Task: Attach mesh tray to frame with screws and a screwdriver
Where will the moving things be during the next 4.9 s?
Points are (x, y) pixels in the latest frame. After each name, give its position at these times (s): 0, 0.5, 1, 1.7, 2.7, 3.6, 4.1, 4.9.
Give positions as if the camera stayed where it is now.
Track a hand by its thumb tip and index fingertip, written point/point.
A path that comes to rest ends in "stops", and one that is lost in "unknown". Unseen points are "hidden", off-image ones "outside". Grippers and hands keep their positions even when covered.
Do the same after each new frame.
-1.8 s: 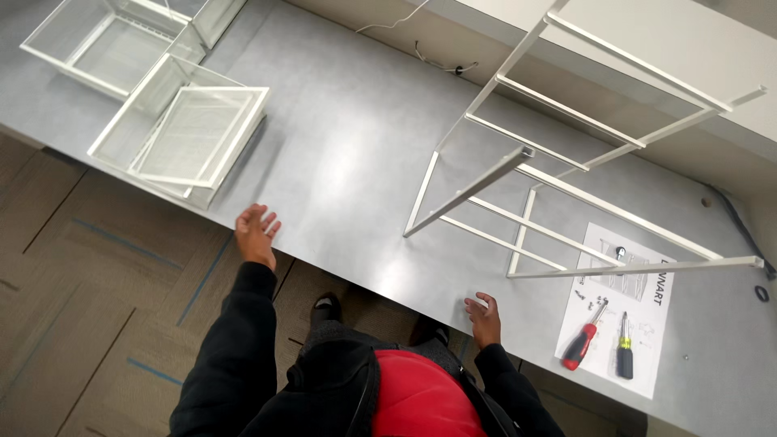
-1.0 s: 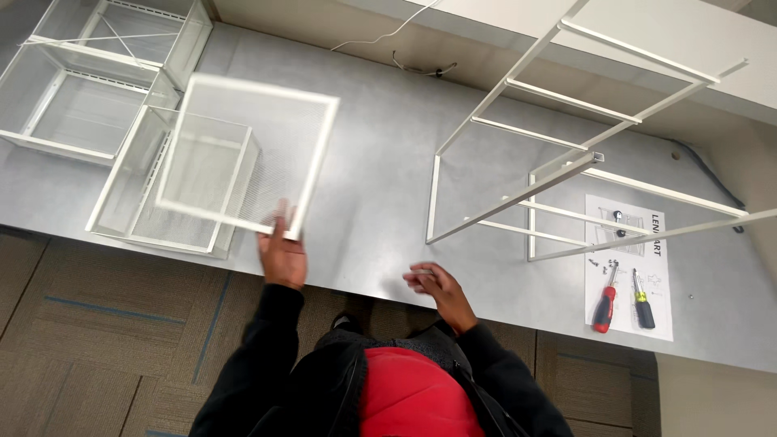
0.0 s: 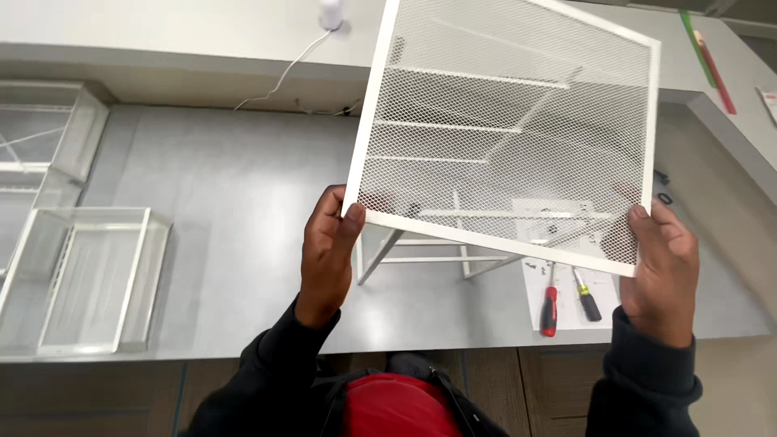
white mesh tray panel: (510, 127) (536, 122) (532, 123) (525, 128) (508, 120) (499, 130) (513, 126) (507, 158)
red and black screwdriver: (550, 301) (550, 301) (550, 301) (550, 301) (550, 301) (550, 301) (550, 301) (533, 299)
left hand: (358, 205)/(368, 201) (408, 198)/(392, 222) (409, 200)/(392, 229) (395, 203)/(395, 230) (381, 115)/(366, 91) (398, 48)/(383, 33) (386, 132)/(376, 116) (336, 291)/(334, 288)
right hand: (635, 208)/(615, 204) (631, 180)/(611, 169) (622, 176)/(596, 167) (612, 197)/(592, 172) (619, 192)/(612, 165) (624, 194)/(614, 161) (641, 211)/(621, 186) (531, 300)/(534, 296)

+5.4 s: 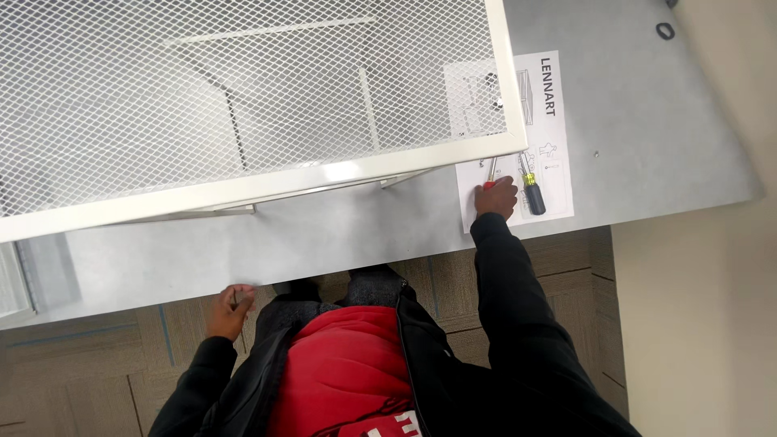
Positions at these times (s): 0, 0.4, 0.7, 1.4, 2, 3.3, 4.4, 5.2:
red and black screwdriver: (488, 188) (498, 179) hidden hidden (467, 217) (357, 288) (237, 350) (246, 350)
small dark screw: hidden hidden hidden hidden hidden (323, 289) (210, 272) (210, 286)
left hand: (253, 292)/(251, 289) (277, 302)/(276, 296) (279, 301)/(277, 297) (289, 291)/(291, 285) (313, 274)/(318, 267) (305, 298)/(308, 290) (201, 275)/(216, 268) (204, 285)/(216, 282)
right hand: (480, 187)/(499, 183) (500, 171)/(513, 169) (494, 172)/(504, 170) (474, 200)/(480, 197) (454, 211)/(461, 209) (328, 290)/(340, 282) (209, 335)/(204, 320) (228, 339)/(222, 325)

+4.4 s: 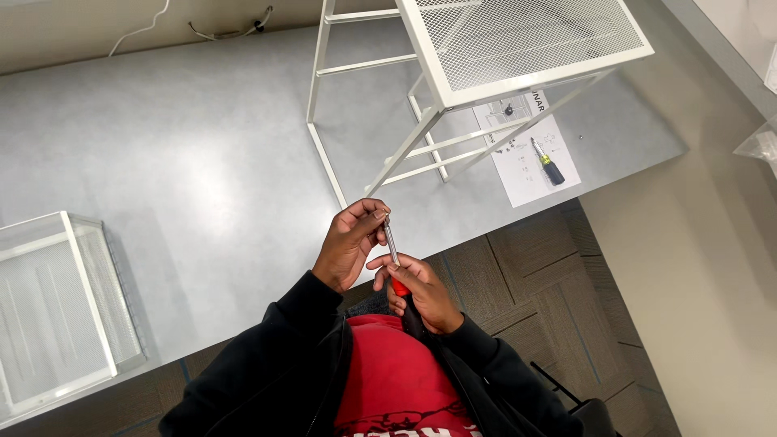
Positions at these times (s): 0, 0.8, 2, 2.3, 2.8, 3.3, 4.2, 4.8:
red and black screwdriver: (401, 285) (388, 303) (424, 248) (436, 233) (445, 208) (460, 203) (494, 215) (502, 217)
small dark screw: (385, 212) (371, 236) (433, 169) (444, 145) (430, 112) (431, 108) (455, 125) (459, 123)
left hand: (382, 213)/(386, 211) (368, 234)/(372, 234) (417, 123)/(410, 103) (425, 107)/(419, 108) (422, 104)/(414, 111) (421, 105)/(415, 111) (457, 148)/(439, 120) (473, 153)/(454, 108)
right hand: (389, 265)/(370, 265) (383, 286)/(367, 283) (424, 258)/(403, 243) (435, 242)/(417, 229) (445, 221)/(434, 204) (461, 223)/(458, 196) (496, 239)/(503, 220) (510, 257)/(522, 220)

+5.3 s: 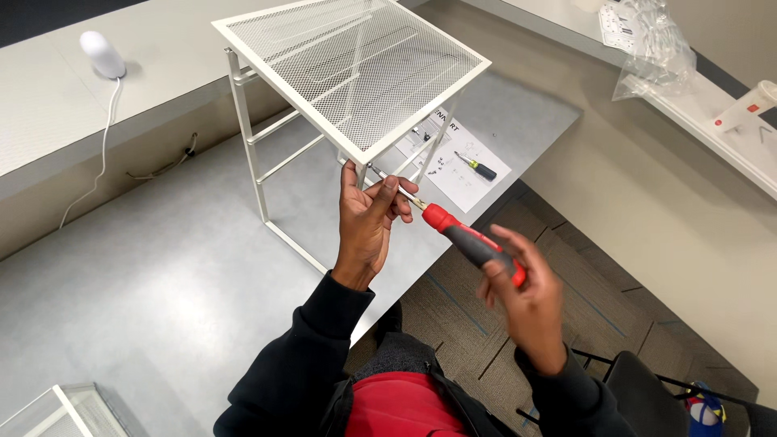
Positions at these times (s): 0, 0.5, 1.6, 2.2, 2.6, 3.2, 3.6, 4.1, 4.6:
left hand: (393, 179)/(370, 158) (393, 177)/(374, 156) (390, 176)/(373, 162) (388, 174)/(372, 153) (386, 175)/(370, 152) (388, 177)/(373, 160) (386, 178)/(375, 176) (364, 167)/(376, 171) (367, 164)/(372, 181)
right hand: (488, 263)/(493, 231) (479, 269)/(497, 247) (481, 274)/(477, 254) (503, 253)/(471, 247) (476, 274)/(481, 235) (489, 260)/(477, 305) (480, 272)/(468, 239) (467, 275)/(461, 248) (458, 285)/(479, 251)

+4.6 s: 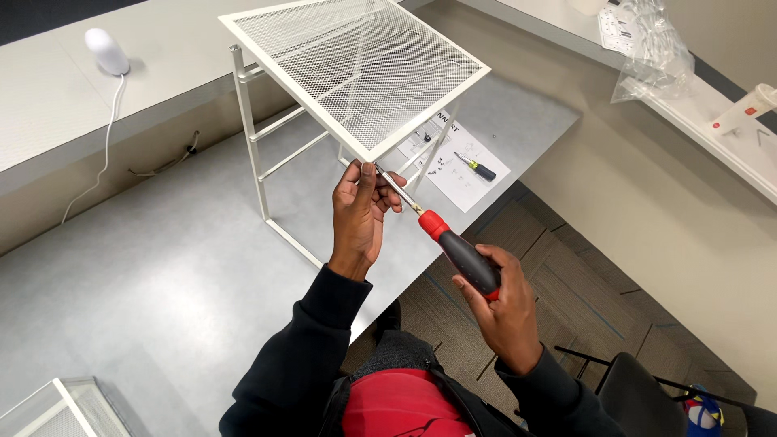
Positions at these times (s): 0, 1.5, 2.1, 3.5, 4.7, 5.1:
left hand: (371, 163)/(374, 180) (370, 159)/(380, 175) (373, 164)/(383, 160) (369, 171)/(375, 182) (383, 183)/(360, 160) (391, 193)/(357, 162)
right hand: (459, 285)/(480, 251) (448, 286)/(463, 248) (486, 258)/(475, 235) (462, 282)/(457, 254) (469, 274)/(447, 253) (476, 258)/(429, 261)

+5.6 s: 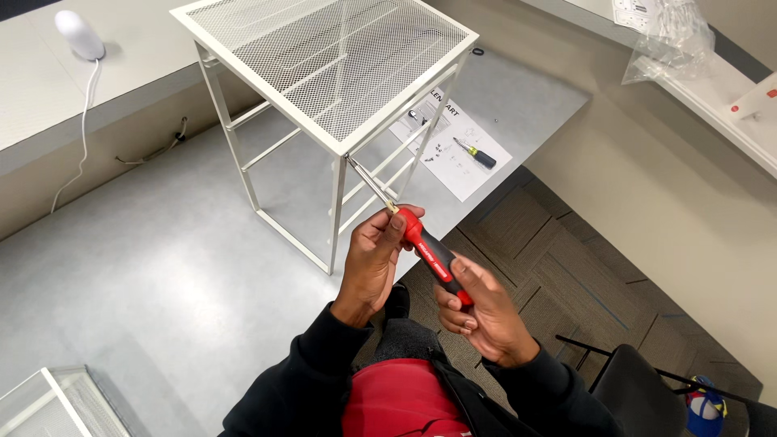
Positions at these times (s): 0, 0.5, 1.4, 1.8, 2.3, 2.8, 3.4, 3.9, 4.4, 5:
red and black screwdriver: (412, 229) (407, 226) (408, 223) (404, 223) (418, 268) (459, 211) (485, 155) (423, 158) (414, 158) (474, 139)
left hand: (398, 216)/(418, 215) (363, 199)/(341, 193) (367, 178)/(341, 148) (364, 178)/(332, 146) (393, 225)/(333, 182) (454, 185)/(455, 175) (492, 136)/(493, 138) (449, 146)/(450, 147) (445, 155)/(447, 155) (486, 131)/(481, 125)
right hand: (456, 266)/(432, 257) (456, 254)/(410, 253) (454, 262)/(431, 233) (420, 274)/(426, 237) (419, 306)/(423, 278) (452, 237)/(445, 229) (481, 174)/(477, 178) (425, 161)/(421, 155) (420, 164)/(420, 162) (470, 149)/(470, 150)

